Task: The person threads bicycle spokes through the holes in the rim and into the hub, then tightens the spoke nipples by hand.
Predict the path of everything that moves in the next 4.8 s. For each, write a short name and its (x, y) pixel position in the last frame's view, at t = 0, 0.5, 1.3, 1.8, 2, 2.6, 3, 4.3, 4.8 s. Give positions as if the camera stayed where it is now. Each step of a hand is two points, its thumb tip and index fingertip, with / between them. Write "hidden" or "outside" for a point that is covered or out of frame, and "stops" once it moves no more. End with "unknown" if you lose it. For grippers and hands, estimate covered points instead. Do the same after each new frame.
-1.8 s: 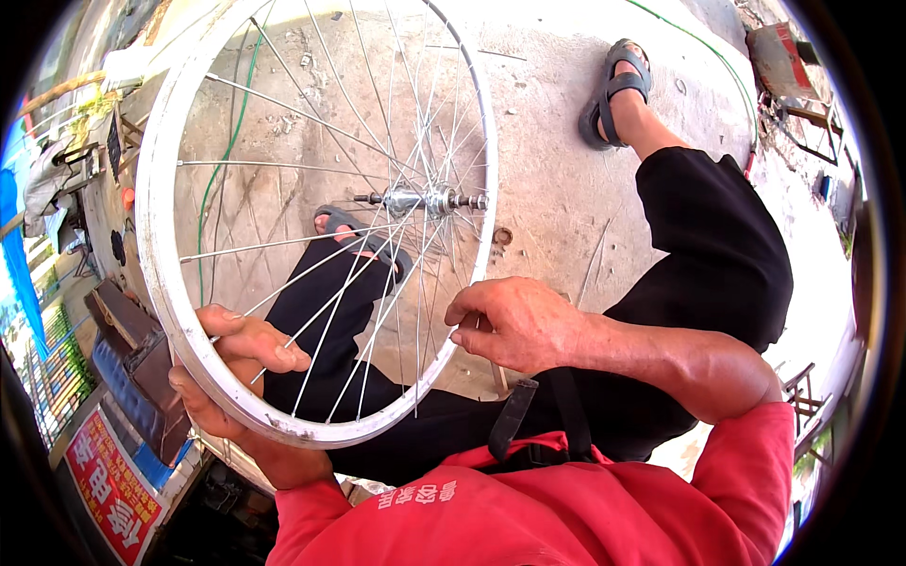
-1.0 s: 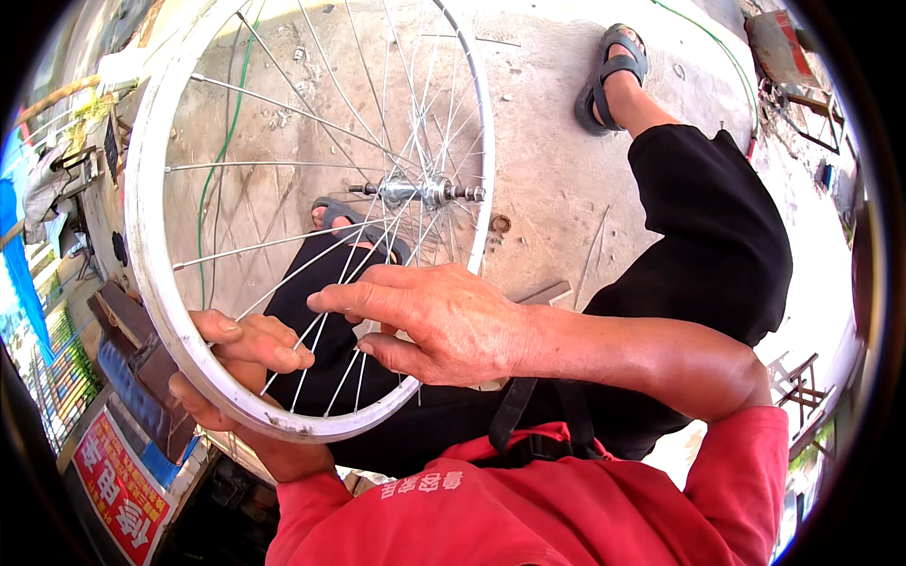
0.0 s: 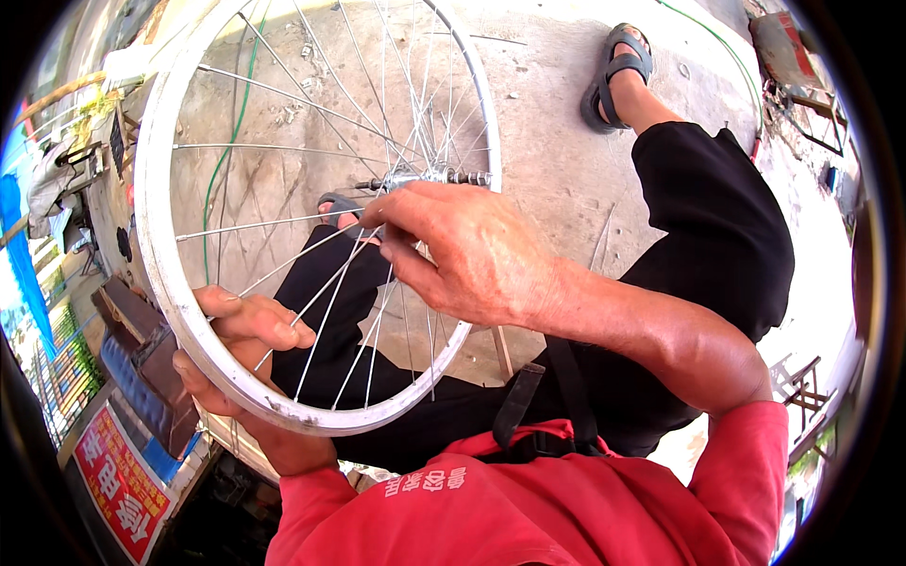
left hand: (173, 365)/(224, 281) (165, 358)/(228, 284) (170, 352)/(227, 279) (167, 346)/(226, 270) (164, 346)/(226, 268) (161, 339)/(223, 260) (159, 340)/(224, 260) (161, 339)/(222, 267) (156, 343)/(224, 270)
right hand: (402, 242)/(390, 223) (457, 195)/(450, 162) (461, 201)/(445, 162) (463, 204)/(445, 162) (464, 205)/(445, 161) (463, 204)/(446, 157) (463, 204)/(444, 156) (466, 201)/(464, 161) (467, 203)/(464, 165)

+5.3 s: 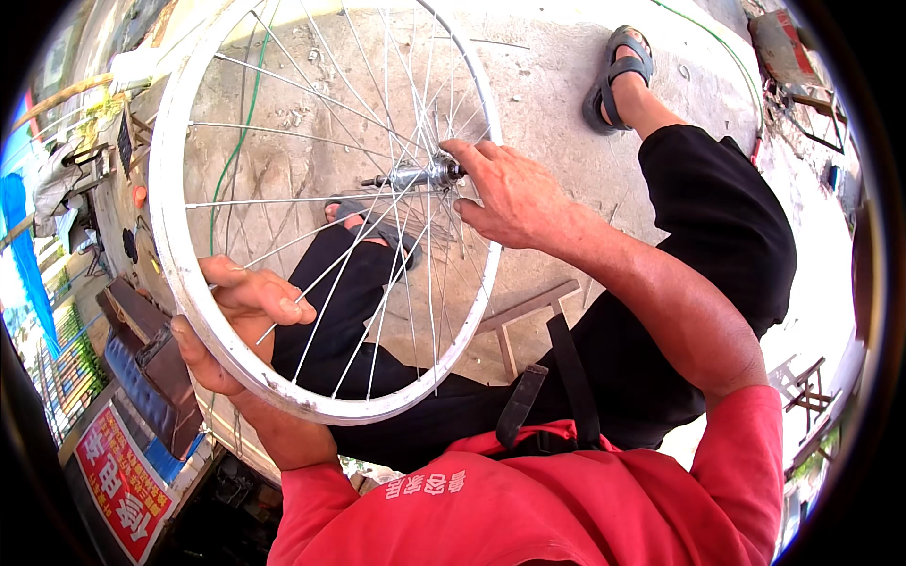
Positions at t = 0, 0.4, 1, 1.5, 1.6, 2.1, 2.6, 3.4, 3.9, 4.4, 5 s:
silver spoked bicycle wheel: (365, 184) (365, 185) (364, 186) (345, 207) (328, 233) (361, 268) (342, 228) (362, 198) (356, 198) (359, 201) (341, 209)
left hand: (164, 326)/(236, 258) (166, 326)/(238, 259) (166, 325)/(237, 260) (175, 314)/(245, 246) (182, 304)/(256, 239) (208, 241)/(305, 186) (190, 181)/(285, 143) (167, 178)/(273, 148) (174, 181)/(268, 146) (175, 175)/(259, 141) (169, 163)/(251, 129)
right hand: (470, 201)/(458, 153) (471, 201)/(452, 152) (470, 192)/(443, 148) (430, 205)/(406, 174) (402, 243)/(373, 214) (386, 227)/(381, 207) (362, 212)/(352, 198) (415, 168)/(405, 144) (380, 167)/(405, 152) (375, 159)/(392, 144) (309, 196)/(311, 196)

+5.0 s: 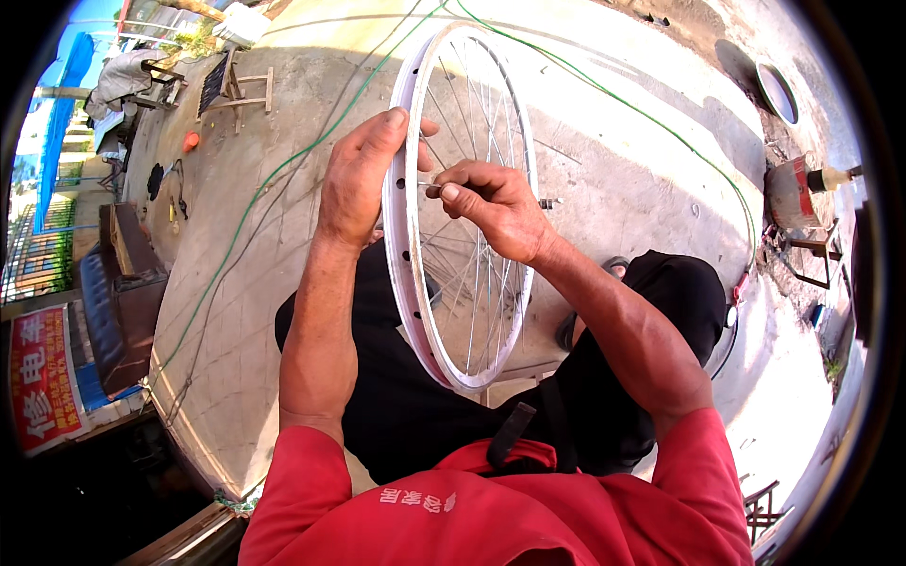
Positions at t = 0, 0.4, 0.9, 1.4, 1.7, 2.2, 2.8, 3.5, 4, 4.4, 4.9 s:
silver spoked bicycle wheel: (463, 208) (473, 204) (486, 197) (508, 213) (542, 219) (535, 224) (573, 237) (573, 202) (538, 243) (473, 272) (519, 315)
left hand: (389, 111)/(426, 130) (391, 110)/(433, 131) (396, 109)/(441, 134) (436, 119)/(459, 121) (454, 215)/(453, 220) (475, 292)/(476, 296) (502, 321)/(498, 320) (497, 291)/(492, 292) (446, 260)/(443, 261) (387, 252)/(387, 251) (406, 254)/(406, 251)
right hand: (442, 191)/(433, 195) (420, 198)/(408, 194) (428, 201)/(412, 197) (511, 200)/(491, 196) (594, 227)/(559, 199) (641, 223)/(639, 209) (696, 231)/(700, 232) (647, 239)/(630, 245) (426, 303)/(409, 296) (325, 339)/(305, 330) (472, 274)/(456, 276)

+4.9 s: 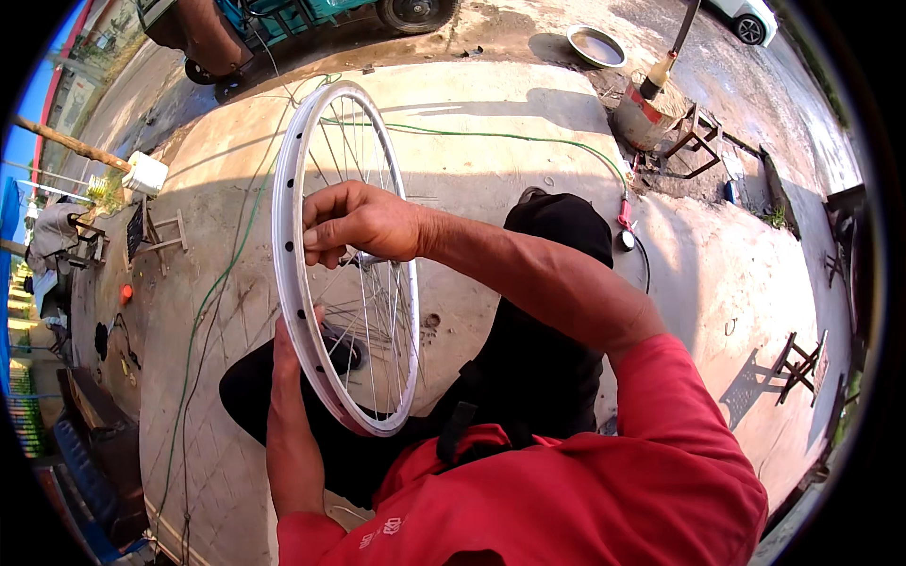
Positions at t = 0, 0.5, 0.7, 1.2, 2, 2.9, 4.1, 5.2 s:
silver spoked bicycle wheel: (351, 259) (438, 185) (449, 170) (461, 164) (503, 123) (504, 132) (484, 146) (388, 246)
thin metal spoke: hidden hidden hidden hidden hidden hidden (446, 322) (321, 220)
left hand: (320, 309)/(321, 309) (348, 308)/(346, 307) (363, 312)/(361, 311) (429, 345)/(426, 345) (517, 325)/(515, 325) (487, 329)/(484, 329) (421, 355)/(411, 361) (342, 261)/(342, 265)
right hand: (311, 240)/(307, 248) (431, 143)/(424, 153) (451, 121)/(440, 129) (513, 115)/(501, 110) (497, 132)/(488, 125) (496, 157)/(487, 131) (485, 143)/(470, 148) (393, 253)/(371, 209)

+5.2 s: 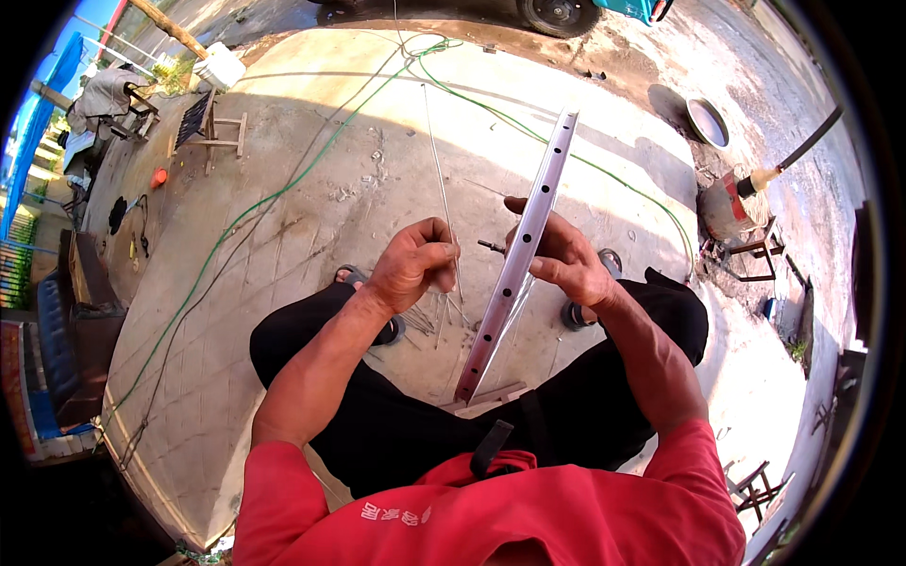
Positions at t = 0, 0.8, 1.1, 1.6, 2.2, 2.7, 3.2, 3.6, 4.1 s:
silver spoked bicycle wheel: (520, 255) (535, 248) (541, 244) (551, 242) (551, 247) (550, 248) (546, 249) stops
thin metal spoke: (443, 191) (512, 157) (511, 148) (470, 155) (480, 145) (473, 142) (413, 154) (415, 153) (415, 166)
left hand: (451, 246)/(448, 249) (517, 227)/(518, 227) (523, 222)/(521, 220) (523, 230)/(522, 221) (524, 235)/(520, 236) (516, 221)/(515, 225) (466, 197)/(470, 197) (474, 205)/(478, 199) (476, 201)/(480, 198)
right hand: (530, 268)/(508, 205) (529, 245)/(526, 228) (533, 238)/(533, 229) (534, 242)/(536, 237) (529, 260)/(538, 251) (531, 261)/(538, 256) stops

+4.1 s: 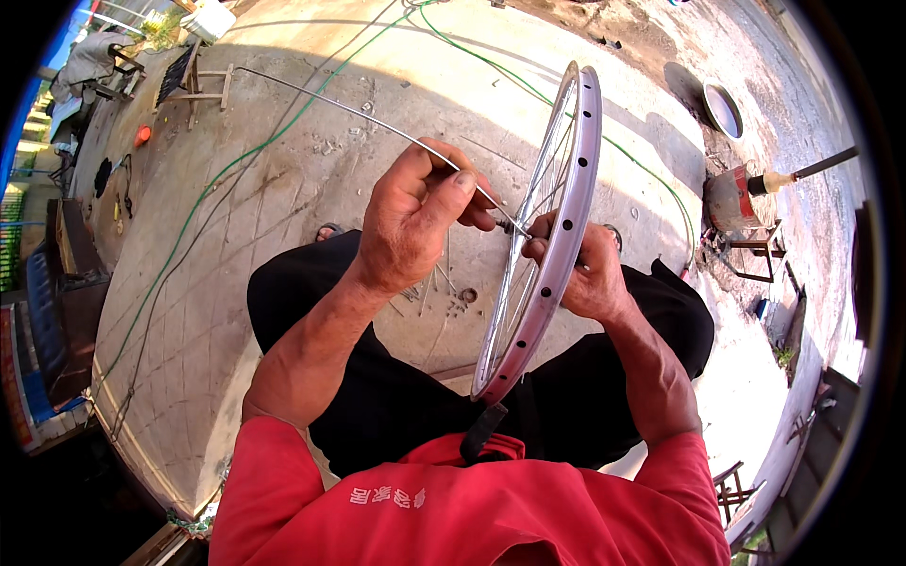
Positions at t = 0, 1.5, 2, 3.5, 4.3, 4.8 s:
silver spoked bicycle wheel: (541, 235) (533, 229) (532, 228) (495, 210) (475, 195) (472, 198)
thin metal spoke: (394, 130) (359, 153) (344, 145) (309, 101) (281, 119) (279, 118)
left hand: (468, 178)/(473, 173) (511, 187)/(521, 186) (530, 193)/(528, 191) (358, 112)/(373, 114) (323, 125)/(346, 129) (327, 125)/(342, 123)
right hand: (534, 252)/(532, 240) (520, 253)/(510, 243) (515, 261)/(508, 241) (451, 183)/(429, 166) (420, 182)/(398, 167) (420, 182)/(398, 168)

